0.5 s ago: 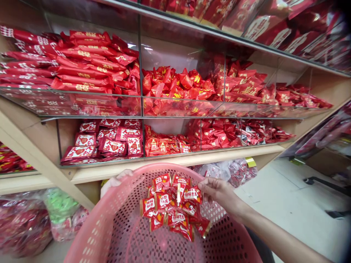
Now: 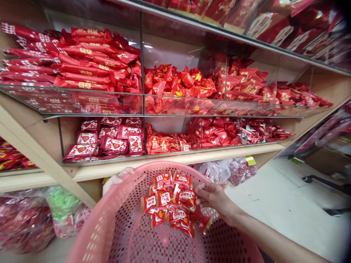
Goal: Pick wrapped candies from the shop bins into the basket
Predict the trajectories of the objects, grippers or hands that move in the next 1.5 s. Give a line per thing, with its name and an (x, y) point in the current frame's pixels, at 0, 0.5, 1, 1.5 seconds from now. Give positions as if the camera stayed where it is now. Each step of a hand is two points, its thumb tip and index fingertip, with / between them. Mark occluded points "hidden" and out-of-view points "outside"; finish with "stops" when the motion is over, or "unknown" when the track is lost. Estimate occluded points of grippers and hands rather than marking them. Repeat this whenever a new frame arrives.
red candy with white label: (186, 197) (185, 197) (184, 205) (179, 198)
right hand: (194, 189)/(198, 192) (192, 190)/(198, 191) (192, 198)/(190, 197) (181, 205)/(181, 196)

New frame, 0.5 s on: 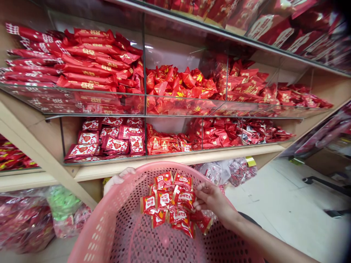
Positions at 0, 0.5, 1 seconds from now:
red candy with white label: (185, 197) (184, 205) (180, 199)
right hand: (193, 190)/(198, 191) (193, 198)/(191, 197) (182, 205)/(182, 196)

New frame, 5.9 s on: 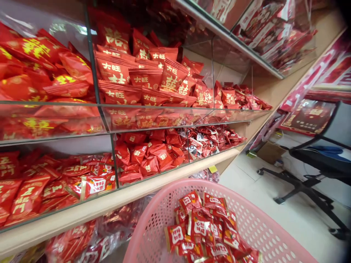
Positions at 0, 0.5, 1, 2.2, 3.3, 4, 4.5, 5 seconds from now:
red candy packet with gold mark: hidden hidden hidden hidden hidden (175, 154) (191, 169) outside

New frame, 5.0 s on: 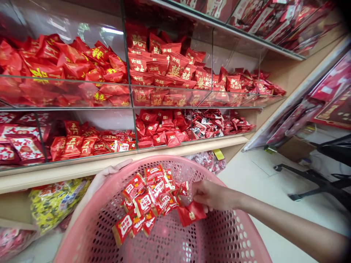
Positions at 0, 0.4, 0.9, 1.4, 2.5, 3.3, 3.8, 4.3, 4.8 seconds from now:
pink perforated plastic basket: (165, 221) (164, 222) (162, 213) (163, 212) (164, 224) (165, 218) (163, 223) (161, 225) (161, 222)
red candy packet with gold mark: hidden hidden (174, 139) (171, 136) (184, 196) (175, 199) stops
red candy packet with gold mark: hidden hidden hidden hidden (181, 137) (176, 136) (183, 143) (176, 212) (170, 218)
right hand: (198, 200)/(197, 204) (196, 194)/(196, 202) (181, 145)/(182, 146) (174, 141)/(174, 144) (189, 185)/(192, 188) (176, 138)/(180, 135) (193, 146)/(193, 148) (186, 205)/(188, 203) (183, 206)/(187, 209)

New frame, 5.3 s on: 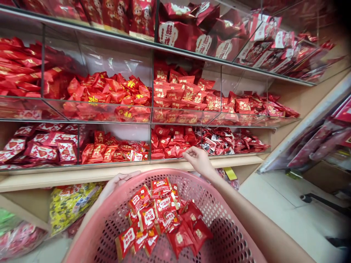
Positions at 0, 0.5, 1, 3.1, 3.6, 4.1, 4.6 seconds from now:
pink perforated plastic basket: (163, 232) (156, 226) (152, 228) hidden hidden hidden (150, 241)
red candy packet with gold mark: (180, 151) (176, 151) (171, 152) (172, 218) stops
red candy packet with gold mark: hidden hidden hidden (192, 151) (192, 151) (194, 152) (193, 223)
left hand: (130, 177)/(141, 171) (119, 188)/(128, 178) (114, 190)/(123, 178) unknown
right hand: (182, 153)/(185, 156) (181, 150)/(185, 154) (173, 152)/(178, 157) (182, 194)/(185, 198) (196, 139)/(194, 139) (198, 150)/(199, 154) (195, 212)/(200, 217)

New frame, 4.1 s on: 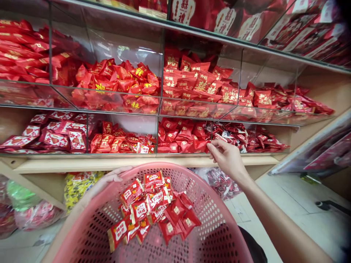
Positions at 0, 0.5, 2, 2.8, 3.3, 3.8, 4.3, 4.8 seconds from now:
red candy packet with gold mark: (203, 147) (198, 219) (187, 212) stops
red candy packet with gold mark: hidden hidden (165, 147) (173, 149) (158, 241) (152, 238) (150, 242) (150, 242)
right hand: (207, 145)/(207, 149) (201, 209)/(206, 214) (168, 151)/(169, 149) (185, 148)/(183, 153) (171, 230)/(173, 237) (163, 226)/(169, 235) (187, 139)/(191, 145) (188, 135)/(190, 139)

